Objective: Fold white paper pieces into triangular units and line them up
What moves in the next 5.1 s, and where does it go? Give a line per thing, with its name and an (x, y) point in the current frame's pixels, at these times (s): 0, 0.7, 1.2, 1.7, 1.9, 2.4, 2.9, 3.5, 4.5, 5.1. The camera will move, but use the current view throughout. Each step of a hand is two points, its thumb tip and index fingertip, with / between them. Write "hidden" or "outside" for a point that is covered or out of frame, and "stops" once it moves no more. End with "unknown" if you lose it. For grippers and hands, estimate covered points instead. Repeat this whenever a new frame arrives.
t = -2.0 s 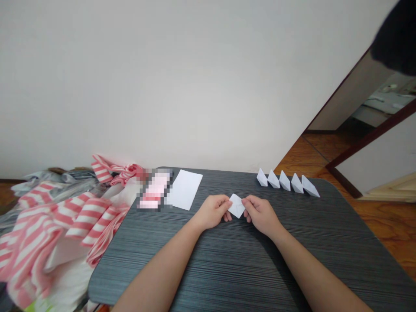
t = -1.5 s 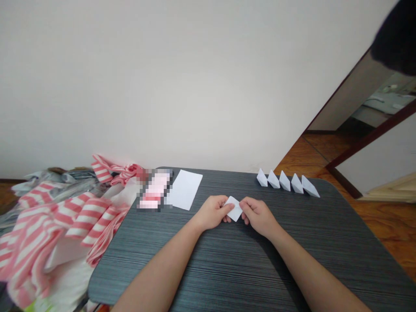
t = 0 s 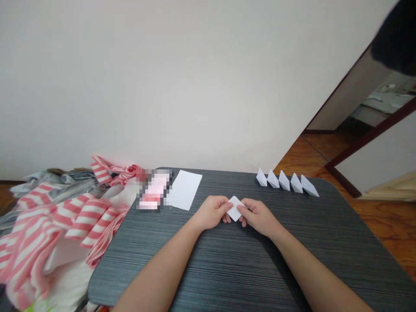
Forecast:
left hand: (234, 204)/(233, 213) (232, 201)/(230, 211) (233, 203)/(231, 213) (231, 199)/(230, 209) (229, 198)/(230, 210) (228, 197)/(230, 207) (234, 206)/(236, 212) (231, 200)/(231, 205) (232, 201)/(232, 207) (233, 203)/(232, 210)
right hand: (238, 208)/(241, 216) (240, 205)/(243, 216) (239, 206)/(243, 218) (242, 204)/(246, 214) (242, 203)/(246, 215) (246, 201)/(238, 197) (243, 206)/(242, 207) (241, 206)/(236, 201) (239, 214)/(233, 210) (239, 214)/(232, 212)

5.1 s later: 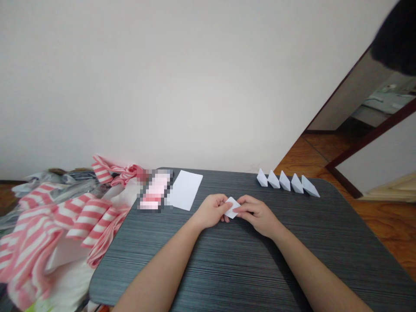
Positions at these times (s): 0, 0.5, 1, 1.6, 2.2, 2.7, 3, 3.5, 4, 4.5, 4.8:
folded white paper boat: (231, 207) (232, 203) (233, 203) (232, 204) (232, 204) (232, 204) (232, 204) (235, 202) (236, 200) stops
left hand: (233, 204)/(232, 210) (238, 213)/(238, 209) (234, 205)/(235, 211) (235, 206)/(234, 211) (235, 207)/(234, 214) (235, 207)/(234, 213) (235, 207)/(234, 213) (234, 205)/(235, 212) (233, 202)/(233, 210) (229, 196)/(230, 207) (230, 198)/(230, 208)
right hand: (239, 214)/(233, 212) (240, 207)/(238, 207) (240, 206)/(237, 201) (239, 206)/(242, 215) (239, 206)/(242, 216) (241, 205)/(241, 215) (239, 207)/(240, 215) (239, 206)/(242, 215) (241, 204)/(244, 213) stops

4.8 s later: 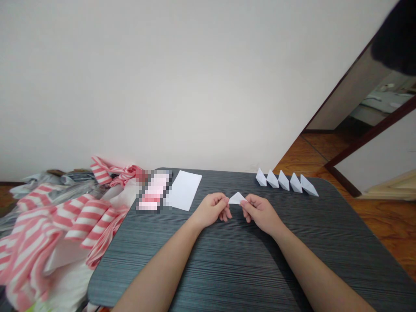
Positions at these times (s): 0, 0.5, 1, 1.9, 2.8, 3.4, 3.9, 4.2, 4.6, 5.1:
folded white paper boat: (237, 199) (237, 199) (237, 199) (236, 199) (232, 210) (236, 209) (235, 210) (234, 211) (233, 212) (235, 209)
left hand: (229, 198)/(229, 208) (228, 197)/(228, 209) (228, 198)/(228, 210) (230, 201)/(229, 209) (231, 201)/(231, 209) (234, 204)/(234, 210) (236, 209)/(231, 208) (235, 207)/(231, 209) (236, 207)/(231, 210) (234, 204)/(231, 208)
right hand: (242, 202)/(245, 211) (243, 202)/(246, 211) (242, 201)/(245, 211) (241, 202)/(244, 211) (240, 205)/(242, 214) (239, 207)/(237, 207) (237, 209)/(232, 205) (236, 210)/(232, 206) (236, 211)/(230, 207) (239, 208)/(231, 203)

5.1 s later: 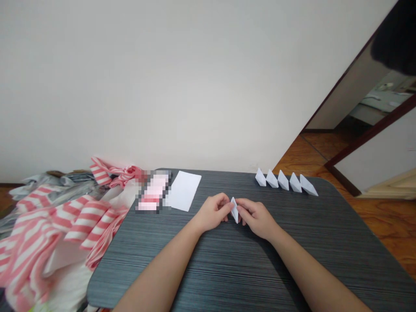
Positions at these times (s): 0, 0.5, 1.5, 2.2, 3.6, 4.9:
left hand: (233, 205)/(231, 209) (232, 203)/(231, 207) (232, 204)/(232, 194) (235, 208)/(234, 206) (237, 216)/(235, 219) (234, 207)/(234, 216)
right hand: (239, 208)/(230, 203) (238, 209)/(231, 201) (241, 207)/(233, 200) (238, 207)/(234, 202) (238, 207)/(236, 213) (237, 208)/(235, 209)

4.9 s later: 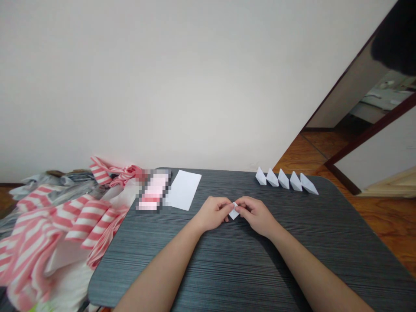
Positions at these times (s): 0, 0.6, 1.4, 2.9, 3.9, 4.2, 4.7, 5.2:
folded white paper boat: (234, 211) (235, 206) (234, 195) (235, 200) stops
left hand: (234, 206)/(234, 215) (230, 199)/(233, 206) (223, 191)/(223, 192) (232, 200)/(230, 197) (232, 201)/(231, 205) (233, 202)/(232, 206) (236, 207)/(234, 204) (235, 206)/(233, 196)
right hand: (237, 207)/(235, 209) (241, 202)/(240, 207) (248, 194)/(247, 196) (244, 198)/(241, 206) (238, 203)/(241, 211) stops

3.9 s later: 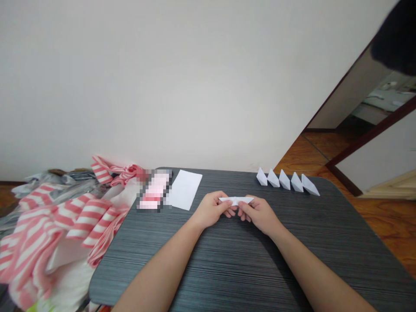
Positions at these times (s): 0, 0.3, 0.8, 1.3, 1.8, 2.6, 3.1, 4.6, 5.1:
left hand: (233, 201)/(232, 205) (234, 202)/(233, 206) (237, 207)/(235, 203) (236, 206)/(234, 196) (236, 208)/(235, 211) (236, 208)/(235, 215) (236, 206)/(235, 215) (233, 200)/(236, 207) (232, 202)/(233, 206)

